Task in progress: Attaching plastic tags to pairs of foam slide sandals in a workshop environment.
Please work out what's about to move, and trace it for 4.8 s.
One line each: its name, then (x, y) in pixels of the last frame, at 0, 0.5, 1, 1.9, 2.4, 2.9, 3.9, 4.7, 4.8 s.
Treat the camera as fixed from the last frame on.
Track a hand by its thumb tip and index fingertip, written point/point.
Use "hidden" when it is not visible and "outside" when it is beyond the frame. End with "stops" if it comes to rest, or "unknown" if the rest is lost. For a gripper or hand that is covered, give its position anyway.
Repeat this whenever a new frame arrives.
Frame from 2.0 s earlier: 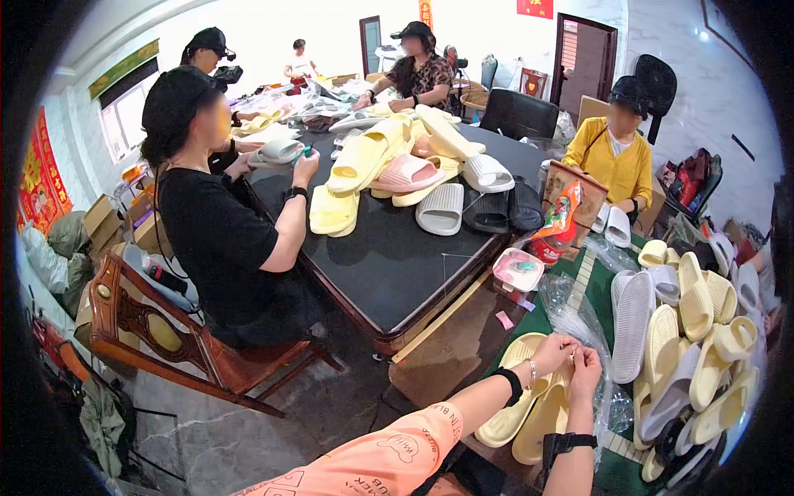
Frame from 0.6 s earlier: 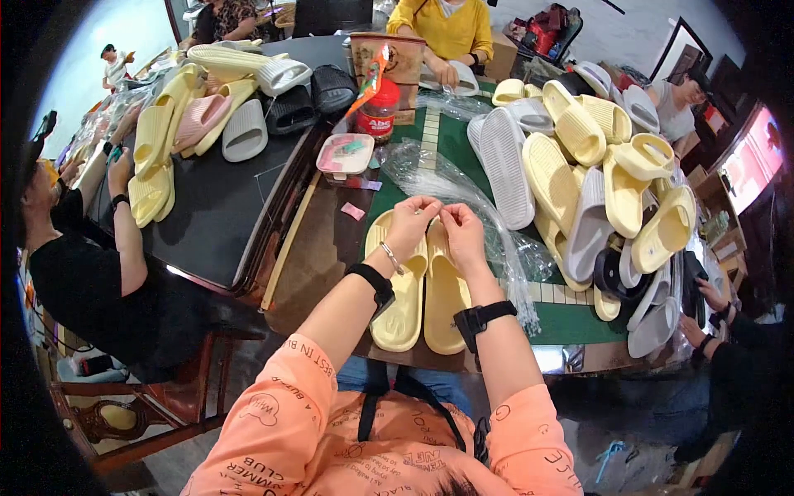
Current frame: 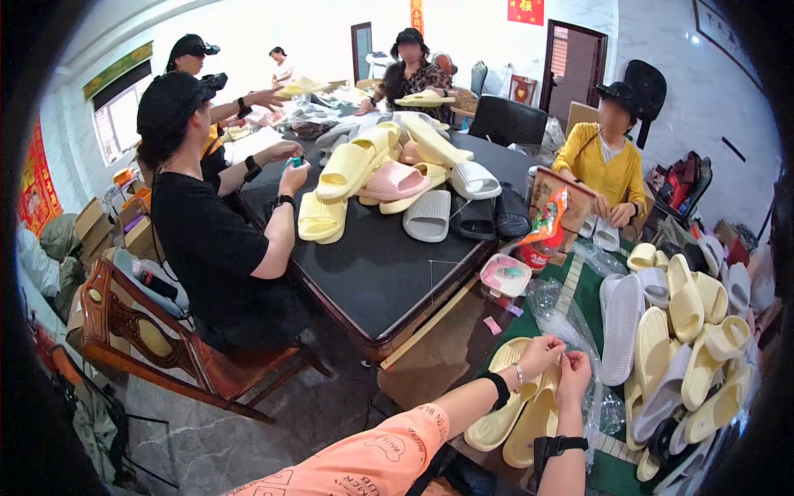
yellow foam slide sandal: (499, 399) (499, 399) (499, 399) (499, 399) (508, 394) (717, 297) hidden (700, 334) (696, 339)
yellow foam slide sandal: (533, 422) (533, 422) (533, 422) (533, 422) (553, 412) (748, 323) hidden (727, 370) (724, 372)
yellow foam slide sandal: (345, 170) (345, 170) (345, 170) (345, 170) (345, 170) (345, 170) (343, 165) (469, 208) (490, 222)
yellow foam slide sandal: (376, 141) (376, 141) (376, 141) (376, 141) (376, 141) (376, 141) (376, 136) (542, 145) (564, 167)
left hand: (564, 348)/(563, 350) (567, 346)/(565, 348) (569, 349)/(564, 352) (562, 341)/(562, 344) (520, 329)/(525, 331) (466, 345)/(474, 353) (332, 179)/(344, 178) (413, 240)/(426, 235) (426, 253)/(437, 250)
right hand: (564, 357)/(565, 357) (566, 354)/(564, 358) (566, 353)/(565, 358) (574, 353)/(576, 347) (509, 405)/(526, 398) (719, 319)/(725, 311) (741, 340)/(747, 336) (717, 366)/(745, 351) (717, 366)/(746, 350)

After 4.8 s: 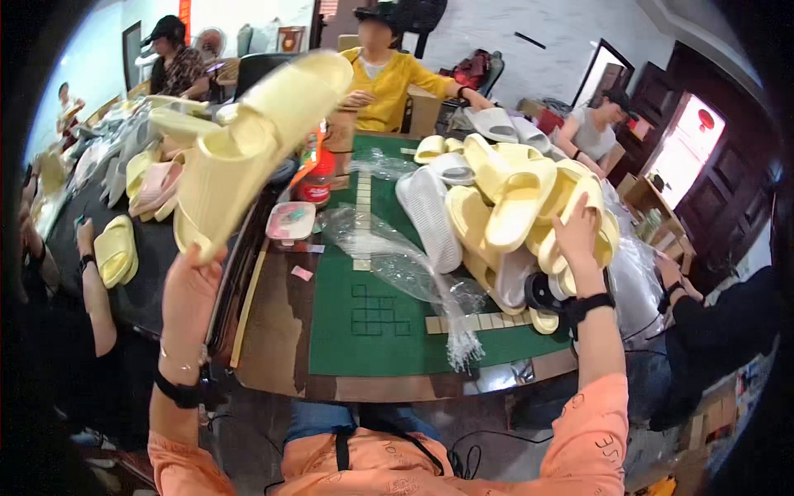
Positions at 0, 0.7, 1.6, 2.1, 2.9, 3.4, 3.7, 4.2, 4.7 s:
yellow foam slide sandal: (521, 203) (561, 248) (612, 287) (600, 354) hidden hidden hidden hidden hidden
yellow foam slide sandal: (573, 221) (607, 242) hidden hidden hidden hidden hidden hidden hidden
yellow foam slide sandal: (221, 188) (347, 286) (364, 287) (352, 297) (386, 355) (376, 350) (329, 317) (364, 302) (377, 329)
yellow foam slide sandal: (295, 99) (427, 239) (436, 243) (423, 248) (492, 301) (497, 314) (454, 346) (386, 389) (327, 373)
left hand: (189, 247)/(200, 239) (296, 325)/(307, 319) (307, 330)/(316, 321) (329, 327)/(338, 322) (351, 376)/(367, 373) (322, 363)/(334, 356) (267, 325)/(273, 311) (325, 295)/(324, 285) (304, 358)/(291, 339)
right hand: (561, 218)/(590, 195) (605, 236)/(611, 204) (626, 283)/(630, 277) (461, 265)/(474, 211) (466, 335)/(461, 311) (454, 342)/(480, 308) unknown

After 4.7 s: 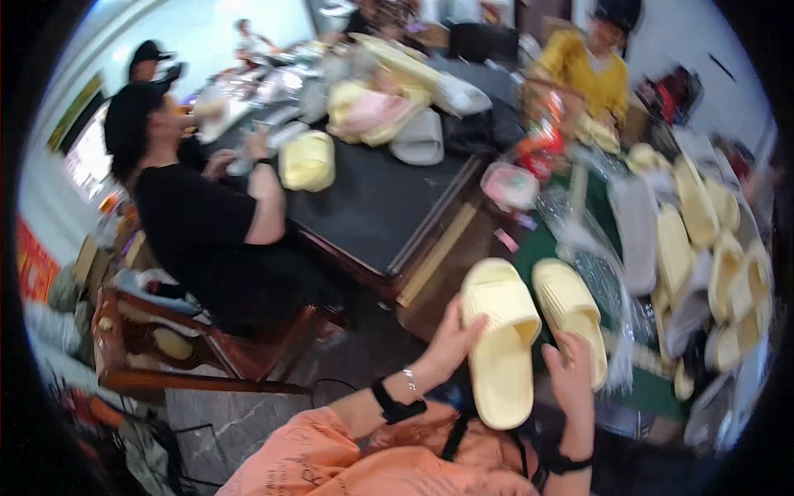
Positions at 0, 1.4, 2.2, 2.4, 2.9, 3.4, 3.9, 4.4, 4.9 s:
yellow foam slide sandal: (500, 341) (534, 308) stops
thin clear plastic tag loop: hidden hidden (617, 389) (618, 394) (622, 369) (594, 420) (545, 344) (533, 277) (575, 317)
left hand: (484, 318)/(476, 295) (587, 373)/(596, 360) (593, 395)/(596, 399) (604, 388)/(606, 393) (620, 374)/(616, 380) (530, 475)/(532, 473) (552, 326)/(549, 323) (545, 248)/(533, 251) (571, 248)/(568, 254)
right hand: (547, 354)/(559, 334) (633, 384)/(644, 377) (631, 384)/(631, 386) (634, 385)/(634, 390) (627, 363)/(629, 355) (634, 328)/(638, 318) (544, 361)/(531, 369) (523, 279)/(520, 280) (589, 385)/(590, 381)

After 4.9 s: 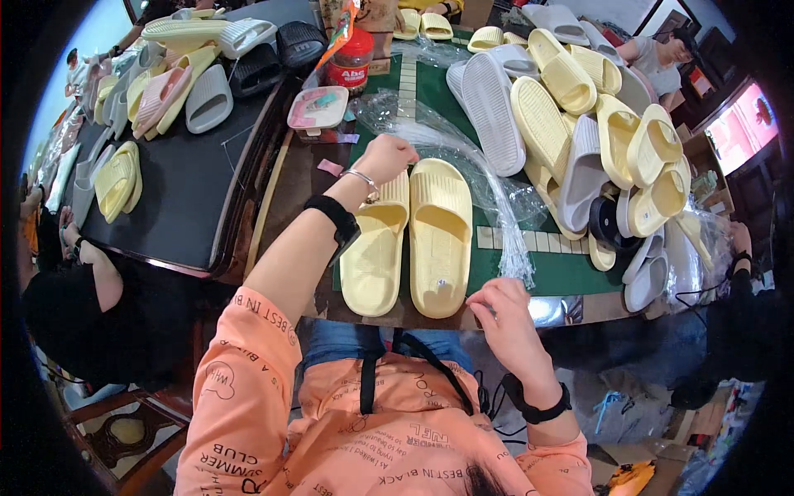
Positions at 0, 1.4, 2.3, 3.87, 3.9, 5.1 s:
thin clear plastic tag loop: (437, 229) (429, 159) (408, 153) (411, 154) (411, 155) hidden
left hand: (411, 154)/(411, 161) (416, 150)/(425, 160) (398, 146)/(406, 144) (406, 149)/(407, 151) (407, 149)/(408, 152) (347, 132)/(359, 122)
right hand: (481, 302)/(481, 299) (441, 160)/(446, 148) (416, 156)/(417, 158) (412, 157)/(411, 161) (412, 157)/(411, 161) (370, 247)/(384, 218)

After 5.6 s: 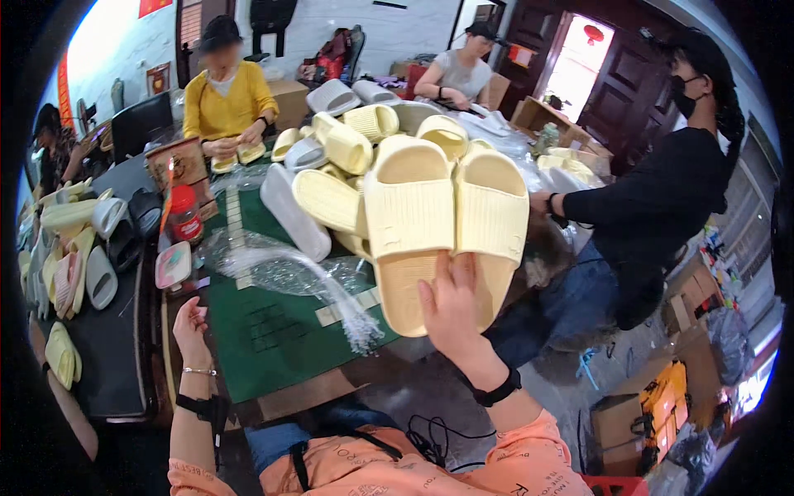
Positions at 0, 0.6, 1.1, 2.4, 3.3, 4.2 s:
yellow foam slide sandal: (488, 236) (504, 247) hidden (491, 253) stops
yellow foam slide sandal: (411, 236) (484, 269) hidden (500, 283) stops
yellow foam slide sandal: (62, 353) (62, 353) (62, 353) (265, 366) (239, 370) (242, 351)
yellow foam slide sandal: (76, 359) (76, 359) (76, 359) (297, 310) (291, 330) (286, 327)
left hand: (187, 305)/(195, 299) (159, 314)/(167, 310) (95, 318)/(99, 309) (235, 398)/(246, 387) (210, 294)/(216, 297) (356, 375)/(359, 369)
right hand: (423, 283)/(445, 249) (475, 251)/(469, 248) (441, 259)/(451, 240) (279, 374)/(278, 339) (320, 331)/(305, 332) (383, 355)/(396, 354)

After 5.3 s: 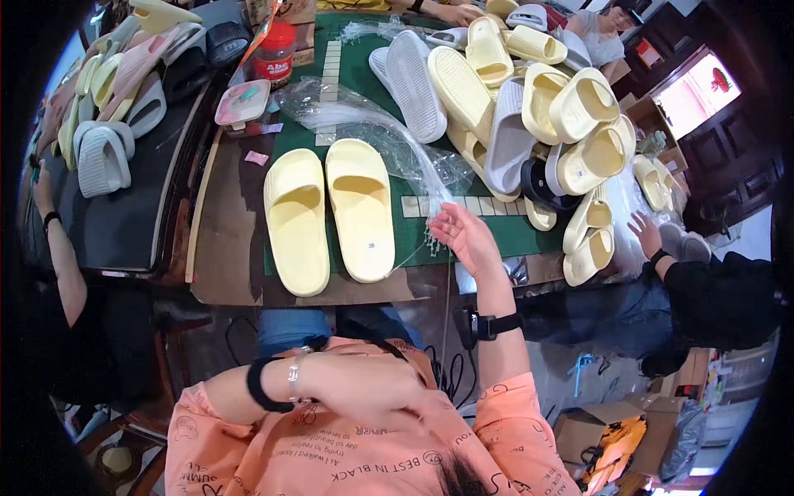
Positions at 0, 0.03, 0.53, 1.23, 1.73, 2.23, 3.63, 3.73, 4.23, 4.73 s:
thin clear plastic tag loop: (447, 316) (447, 323) (338, 297) (302, 197) (332, 196) (349, 205) (311, 139) (313, 138) (327, 138) (318, 133)
left hand: (417, 429)/(420, 423) (405, 440)/(408, 434) (324, 326)/(319, 322) (307, 159)/(296, 168) (305, 139)/(311, 143) (344, 156)/(342, 157) (298, 123)/(317, 127) (304, 124)/(321, 129) (323, 140)/(325, 141) (310, 134)/(313, 130)
right hand: (459, 207)/(443, 209) (459, 207)/(444, 208) (363, 290)/(358, 276) (308, 211)/(297, 214) (366, 247)/(361, 250) (364, 239)/(363, 233) (319, 142)/(318, 144) (318, 144)/(317, 145) (333, 134)/(334, 137) (326, 138)/(326, 143)

